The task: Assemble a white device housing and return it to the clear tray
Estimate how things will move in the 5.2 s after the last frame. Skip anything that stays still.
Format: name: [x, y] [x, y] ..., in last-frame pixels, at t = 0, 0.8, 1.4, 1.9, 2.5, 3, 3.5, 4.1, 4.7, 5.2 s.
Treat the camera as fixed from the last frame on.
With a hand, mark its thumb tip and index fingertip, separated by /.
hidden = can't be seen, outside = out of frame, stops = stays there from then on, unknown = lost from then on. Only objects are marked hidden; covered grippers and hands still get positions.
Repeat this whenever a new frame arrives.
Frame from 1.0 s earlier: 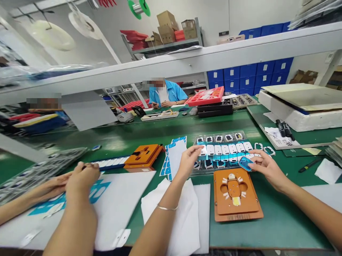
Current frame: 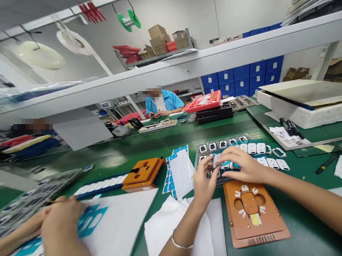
white housing frame with blue film: [233, 165] [233, 165] [233, 165] [233, 165] [233, 165] [233, 165] [233, 165] [233, 165] [237, 163] [226, 159]
white cover plate with black underside: [217, 161] [219, 167] [220, 159] [219, 163] [217, 166] [209, 155] [208, 155] [218, 158] [234, 142] [251, 136]
blue film strip of cover plates: [240, 151] [240, 151] [245, 150] [244, 151] [242, 152] [244, 145] [265, 139] [302, 153] stops
left hand: [218, 165]/[212, 156] [221, 171]/[216, 159] [219, 167]/[220, 158] [221, 168]/[222, 158] [218, 168]/[220, 161] [207, 159]/[202, 152] [207, 158]/[201, 154] [217, 164]/[210, 161] [239, 172]/[232, 157] [230, 159]/[227, 147]
right hand: [223, 172]/[219, 164] [222, 175]/[215, 165] [228, 160]/[224, 159] [224, 164]/[222, 166] [225, 164]/[223, 167] [232, 149]/[227, 149] [249, 129]/[243, 130] [239, 149]/[240, 144] [233, 142]/[235, 143] [248, 139]/[252, 134]

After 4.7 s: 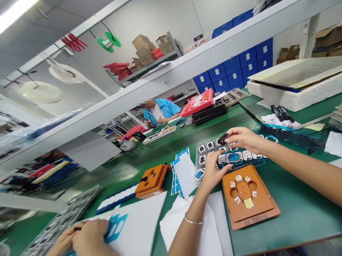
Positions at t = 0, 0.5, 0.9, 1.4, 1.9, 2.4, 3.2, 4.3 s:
white housing frame with blue film: [234, 157] [220, 156] [217, 174] [206, 175] [208, 178] stops
white cover plate with black underside: [223, 139] [231, 132] [223, 155] [222, 156] [215, 159] [212, 175] [213, 177] [212, 177]
left hand: [232, 166]/[225, 153] [220, 155]/[219, 145] [216, 180]/[215, 160] [213, 186]/[206, 167] [211, 189]/[204, 168] [212, 189]/[201, 171] [215, 193]/[203, 172] [215, 194]/[203, 172]
right hand: [221, 139]/[224, 140] [226, 137]/[234, 130] [221, 163]/[228, 155] [228, 155]/[219, 157] [220, 163]/[215, 162] [220, 176]/[214, 177] [222, 178]/[214, 179] [222, 178]/[214, 181]

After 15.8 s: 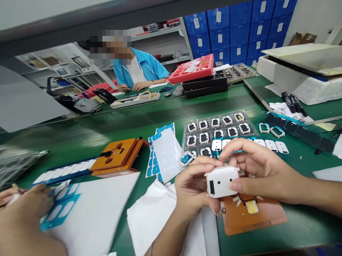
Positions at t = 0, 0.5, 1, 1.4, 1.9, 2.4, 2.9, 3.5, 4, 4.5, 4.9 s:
white housing frame with blue film: [222, 181] [221, 180] [221, 179] [219, 180] [223, 182] [225, 186] [226, 187] [227, 190] [231, 192] [218, 178] [219, 182]
white cover plate with black underside: [223, 183] [222, 182] [222, 181] [220, 182] [224, 185] [226, 189] [227, 190] [229, 193] [232, 195] [220, 179] [220, 184]
left hand: [218, 225]/[214, 170] [215, 221]/[211, 168] [221, 216]/[208, 171] [222, 217]/[205, 173] [221, 210]/[207, 181] [223, 219]/[210, 186] [225, 222]/[214, 185] [226, 230]/[216, 189] [232, 229]/[225, 188] [214, 214]/[203, 169] [209, 219]/[202, 174]
right hand: [227, 191]/[222, 163] [226, 187]/[224, 163] [225, 186]/[226, 168] [227, 194]/[222, 169] [234, 177]/[219, 175] [235, 178]/[224, 179] [233, 178]/[228, 182] [229, 183]/[231, 183] [231, 185]/[243, 186] [228, 191]/[217, 173] [237, 184]/[216, 179]

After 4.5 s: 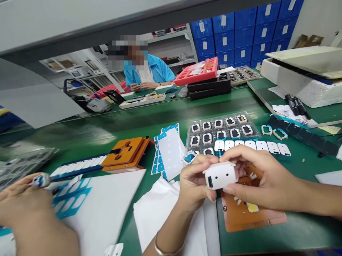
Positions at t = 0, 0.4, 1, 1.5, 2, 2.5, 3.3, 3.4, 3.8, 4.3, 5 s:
white housing frame with blue film: [220, 175] [220, 179] [222, 185] [223, 185] [223, 186] [224, 187] [225, 188] [225, 188] [226, 188] [225, 187] [229, 186]
white cover plate with black underside: [221, 176] [221, 180] [223, 188] [224, 188] [224, 189] [225, 190] [226, 191] [226, 192] [227, 192] [227, 190] [230, 187]
left hand: [216, 208]/[206, 166] [211, 212]/[205, 170] [218, 222]/[207, 182] [216, 225]/[206, 184] [217, 225]/[206, 187] [218, 224]/[208, 186] [222, 228]/[211, 189] [225, 231]/[211, 189] [225, 235]/[213, 190] [227, 231]/[217, 186] [225, 228]/[222, 173]
right hand: [229, 188]/[219, 170] [238, 181]/[218, 176] [231, 181]/[214, 172] [230, 181]/[215, 171] [231, 181]/[214, 175] [230, 179]/[213, 174] [227, 184]/[214, 178] [226, 186]/[216, 179] [224, 187]/[218, 181] [219, 188]/[218, 184] [221, 185]/[229, 182]

